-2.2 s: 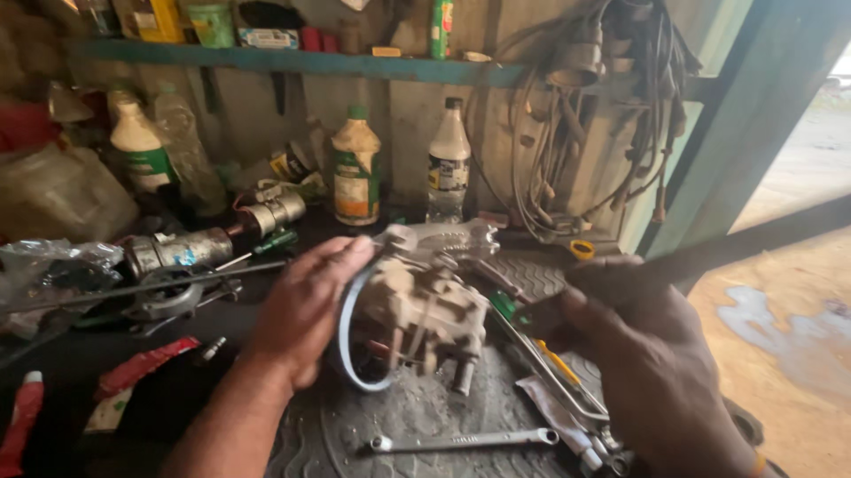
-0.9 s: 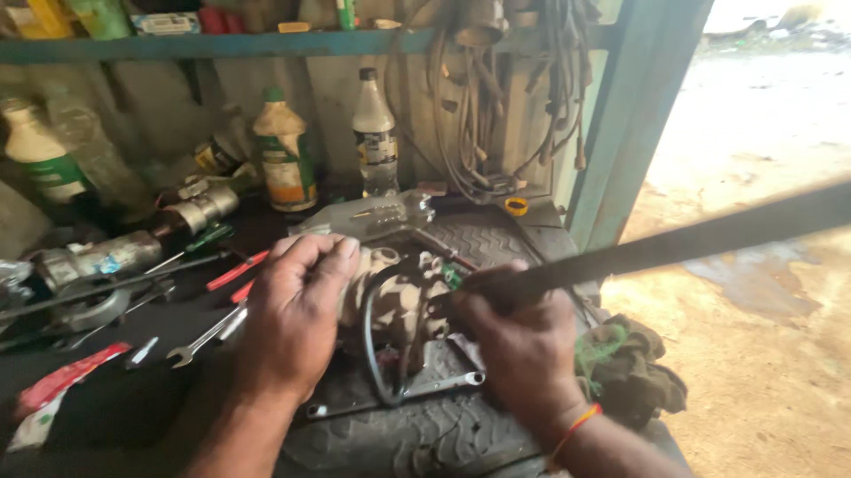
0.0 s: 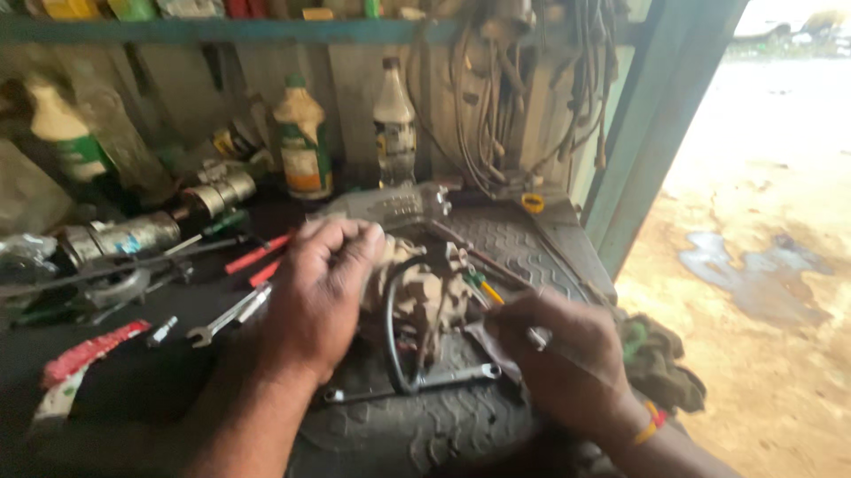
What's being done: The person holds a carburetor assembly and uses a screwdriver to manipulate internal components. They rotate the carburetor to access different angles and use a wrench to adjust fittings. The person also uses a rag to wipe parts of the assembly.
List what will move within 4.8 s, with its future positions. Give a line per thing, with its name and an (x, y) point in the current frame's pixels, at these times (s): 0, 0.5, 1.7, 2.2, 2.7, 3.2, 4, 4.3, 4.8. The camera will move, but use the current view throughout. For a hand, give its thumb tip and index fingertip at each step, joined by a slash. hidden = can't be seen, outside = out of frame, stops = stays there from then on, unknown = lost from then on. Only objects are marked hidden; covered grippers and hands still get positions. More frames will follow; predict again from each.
metal carburetor assembly with black hose: (412, 299) (411, 296) (405, 298) (402, 299) (403, 302) (405, 298) (402, 304) (402, 298) (395, 304)
long flat steel blade: (605, 392) (620, 375) (546, 400) (544, 407) (539, 412) (515, 203) (476, 342) stops
green-handled screwdriver with yellow shaft: (487, 289) (487, 289) (487, 289) (487, 289) (487, 289) (487, 289) (487, 289) (484, 266) (538, 313)
right hand: (488, 328)/(492, 318) (492, 316)/(495, 306) (477, 324)/(478, 315) (464, 340)/(461, 334) (464, 334)/(465, 324) (513, 295)/(517, 263) (510, 307)/(509, 295) (511, 287)/(491, 276) (553, 338)/(537, 306)

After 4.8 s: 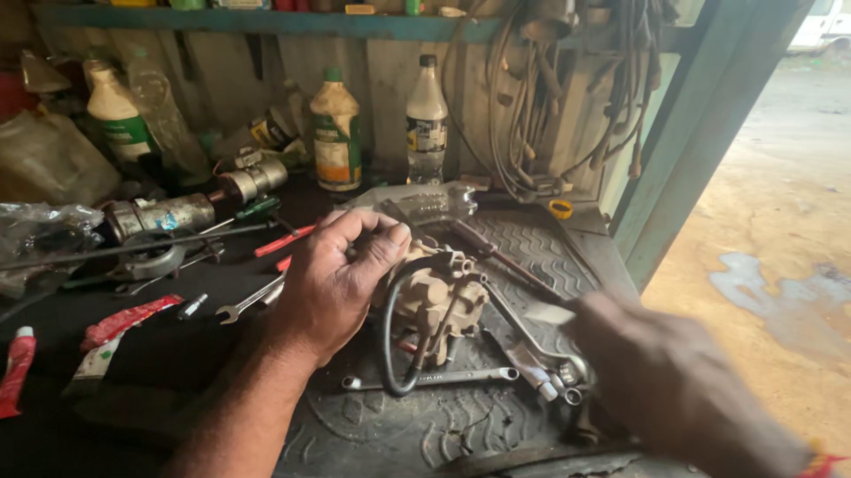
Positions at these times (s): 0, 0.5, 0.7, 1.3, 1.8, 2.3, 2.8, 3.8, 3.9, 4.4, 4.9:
green-handled screwdriver with yellow shaft: (572, 321) (644, 387) (647, 384) (647, 372) (637, 373) (641, 369) (654, 370) (623, 370) (617, 369) (629, 379) hidden
right hand: (582, 349)/(567, 315) (529, 353)/(515, 325) (540, 354)/(521, 333) (517, 334)/(517, 333) (512, 329)/(518, 325) (513, 332)/(513, 326) (522, 339)/(522, 336) (486, 320)/(507, 331) (484, 327)/(501, 334) (493, 336)/(516, 340) (519, 246)/(533, 255)

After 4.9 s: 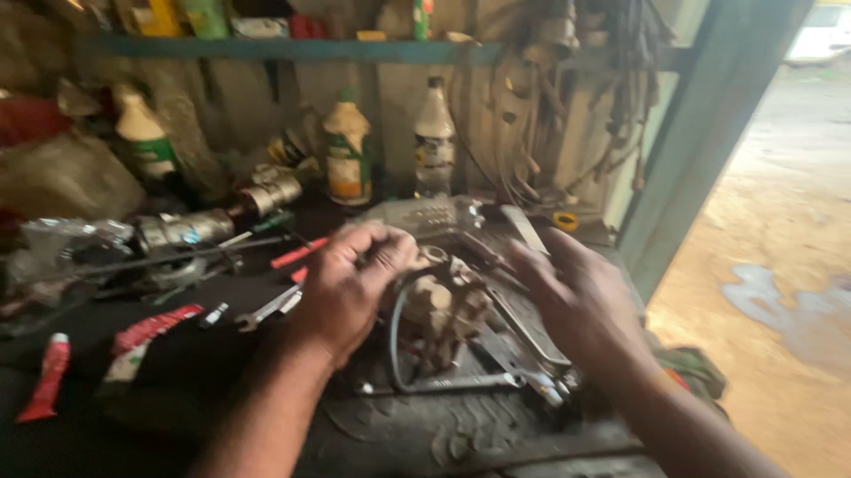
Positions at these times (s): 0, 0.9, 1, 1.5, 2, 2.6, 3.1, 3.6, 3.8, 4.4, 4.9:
metal carburetor assembly with black hose: (432, 312) (473, 272) (475, 267) (471, 274) (474, 272) (469, 266) (468, 272) (401, 267) (354, 267) (374, 251) (380, 258)
left hand: (407, 244)/(411, 252) (479, 273)/(486, 221) (479, 282)/(491, 231) (460, 308)/(487, 289) (463, 307)/(479, 288) (465, 309)/(475, 282) (472, 243)/(474, 218) (424, 236)/(409, 221) (356, 222)/(347, 211) (380, 240)/(357, 215) (374, 258)/(355, 226)
right hand: (508, 260)/(524, 269) (516, 269)/(500, 271) (514, 271)/(505, 282) (512, 268)/(512, 270) (508, 268)/(508, 266) (511, 290)/(508, 271) (511, 312)/(510, 288) (505, 310)/(505, 299) (495, 299)/(498, 285) (399, 273)/(389, 289) (390, 277)/(382, 297)

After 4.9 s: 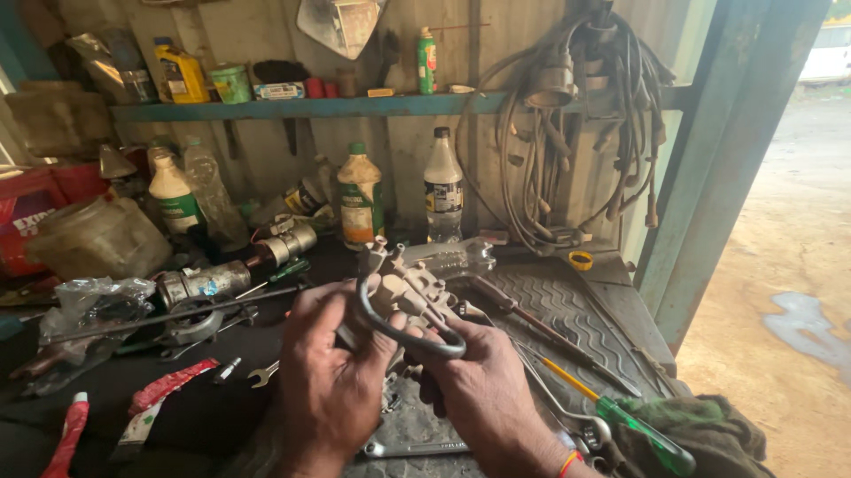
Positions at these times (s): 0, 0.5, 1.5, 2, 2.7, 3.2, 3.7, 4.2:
metal carburetor assembly with black hose: (403, 316) (400, 318) (397, 317) (373, 326) (394, 343) (376, 347) (373, 345) (387, 338)
left hand: (397, 317)/(378, 285) (394, 325)/(373, 290) (376, 309)/(369, 282) (335, 310)/(330, 291) (351, 331)/(346, 300) (314, 321)/(322, 296) (311, 316)/(325, 291) (346, 322)/(351, 298)
right hand: (414, 335)/(406, 354) (417, 338)/(440, 328) (448, 358)/(458, 321) (396, 359)/(428, 305) (430, 343)/(439, 315) (401, 384)/(416, 319) (386, 429)/(400, 331) (410, 362)/(444, 275)

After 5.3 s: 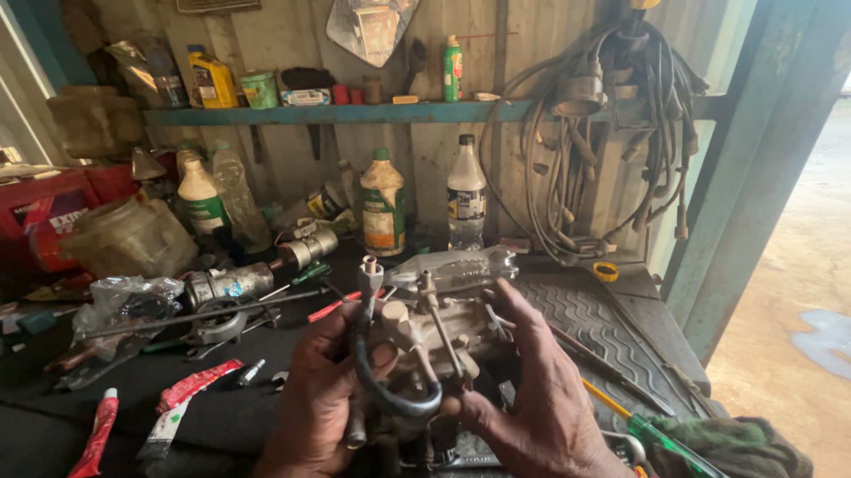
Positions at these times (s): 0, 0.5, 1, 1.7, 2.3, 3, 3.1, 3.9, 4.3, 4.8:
metal carburetor assembly with black hose: (428, 352) (414, 346) (427, 341) (422, 343) (407, 337) (411, 350) (409, 349) (411, 348) (433, 346) (448, 353)
long flat steel blade: (486, 393) (486, 393) (486, 393) (486, 393) (486, 393) (486, 393) (486, 393) (542, 267) (606, 282) (599, 358)
left hand: (385, 352)/(381, 307) (374, 343)/(380, 298) (380, 332)/(371, 289) (437, 359)/(392, 285) (408, 381)/(384, 289) (404, 375)/(408, 292) (405, 373)/(410, 292) (404, 392)/(403, 287) (451, 419)/(403, 286) (470, 432)/(438, 289)
right hand: (449, 403)/(503, 286) (420, 404)/(486, 283) (445, 368)/(497, 286) (416, 390)/(495, 294) (419, 426)/(459, 332) (630, 289)/(624, 296) (625, 297)/(621, 302) (589, 311)/(580, 314) (565, 323)/(571, 303) (529, 348)/(523, 330)

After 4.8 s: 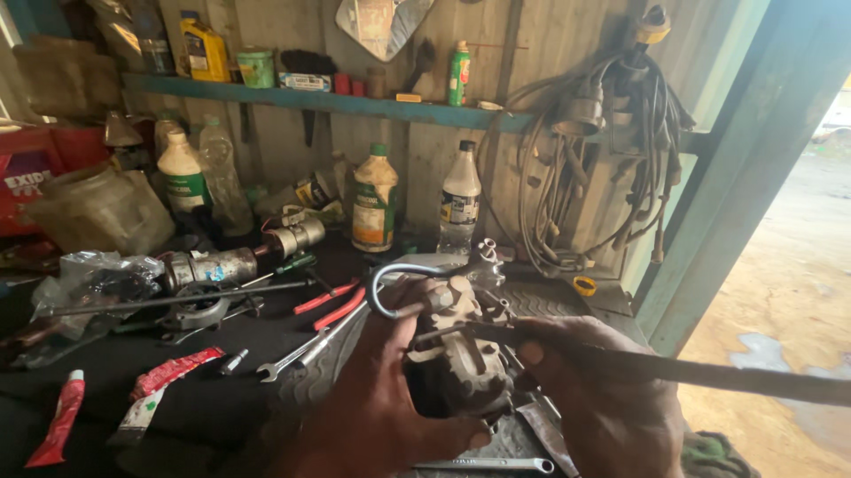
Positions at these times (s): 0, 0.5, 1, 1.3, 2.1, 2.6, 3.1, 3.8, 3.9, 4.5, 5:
metal carburetor assembly with black hose: (459, 352) (456, 349) (455, 355) (470, 360) (435, 344) (412, 346) (408, 352) (398, 350) (404, 345) (375, 332) (391, 343)
long flat steel blade: (672, 369) (665, 364) (656, 360) (670, 364) (672, 293) (472, 457) stops
dirty green rag: (711, 455) (711, 455) (711, 455) (711, 455) hidden hidden outside (451, 364) (462, 362) (305, 338) (355, 341)
left hand: (480, 431)/(450, 287) (482, 427)/(461, 285) (474, 432)/(456, 291) (494, 449)/(468, 288) (432, 415)/(433, 291) (389, 384)/(400, 289) (390, 364)/(393, 283) (391, 368)/(395, 291) (386, 371)/(397, 293) (395, 373)/(410, 313) (418, 379)/(419, 326)
right hand: (533, 352)/(526, 334) (533, 363)/(530, 344) (528, 372)/(522, 358) (539, 362)/(539, 350) (595, 344)/(572, 331) (606, 418)/(620, 395) outside/(703, 437) (470, 337)/(455, 294) (472, 372)/(462, 335) (375, 357)/(366, 329) (416, 333)/(427, 336)

